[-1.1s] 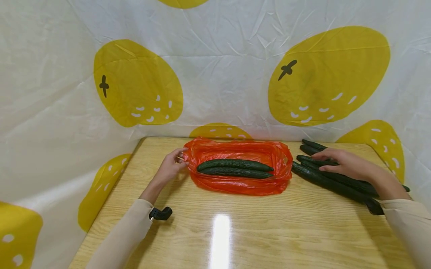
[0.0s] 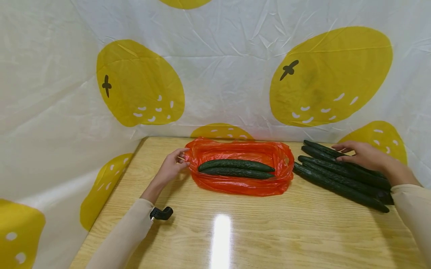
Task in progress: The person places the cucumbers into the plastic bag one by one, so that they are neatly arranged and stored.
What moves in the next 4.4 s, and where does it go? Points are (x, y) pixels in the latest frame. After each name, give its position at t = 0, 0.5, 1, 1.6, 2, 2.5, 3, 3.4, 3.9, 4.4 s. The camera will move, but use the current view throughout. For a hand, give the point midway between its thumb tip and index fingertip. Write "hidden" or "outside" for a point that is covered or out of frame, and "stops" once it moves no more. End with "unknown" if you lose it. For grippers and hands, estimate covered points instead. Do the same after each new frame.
dark green cucumber: (348, 158) (348, 158) (347, 157) (347, 158) (347, 158) (347, 156) (348, 156) (348, 156) (347, 154) (339, 152)
right hand: (340, 154) (342, 154) (344, 154) (348, 157) (348, 156) (349, 157) (350, 157) (350, 156) (348, 152) (339, 150)

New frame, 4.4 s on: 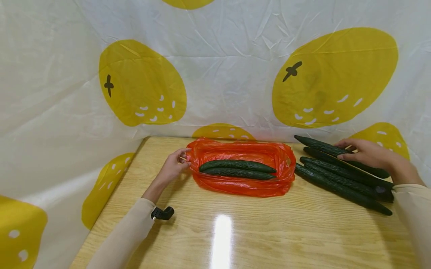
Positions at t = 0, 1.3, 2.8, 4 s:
dark green cucumber: (341, 154) (312, 152) (279, 155) (261, 155)
right hand: (341, 152) (314, 152) (283, 156) (264, 155)

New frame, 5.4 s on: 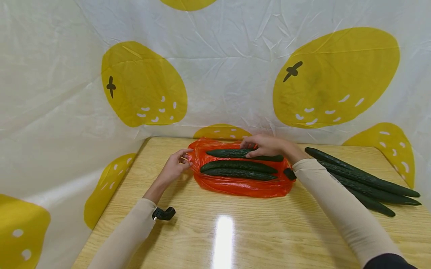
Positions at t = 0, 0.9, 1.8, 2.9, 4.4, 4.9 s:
right hand: (247, 154) (241, 155) (243, 156) (277, 159) (332, 155) (347, 160)

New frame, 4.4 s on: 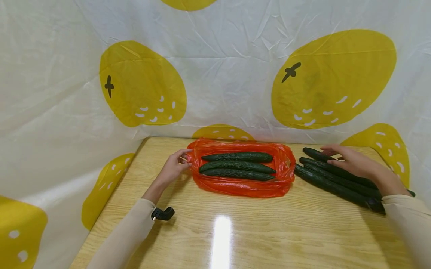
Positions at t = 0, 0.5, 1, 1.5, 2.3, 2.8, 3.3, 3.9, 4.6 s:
dark green cucumber: (340, 164) (340, 164) (340, 164) (341, 165) (341, 164) (342, 163) (342, 163) (341, 159) (320, 153)
right hand: (330, 155) (345, 160) (346, 162) (349, 165) (348, 164) (349, 164) (348, 165) (345, 160) (323, 155)

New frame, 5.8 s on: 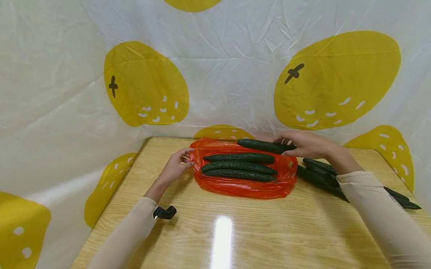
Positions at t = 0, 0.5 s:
dark green cucumber: (277, 148) (264, 147)
right hand: (283, 150) (270, 149)

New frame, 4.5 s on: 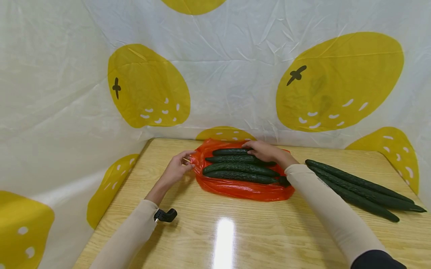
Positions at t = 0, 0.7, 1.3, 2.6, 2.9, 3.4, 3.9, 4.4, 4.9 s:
right hand: (248, 150) (257, 155) (271, 162) (310, 184) (321, 189) (336, 194) (341, 195) (343, 194) (337, 191)

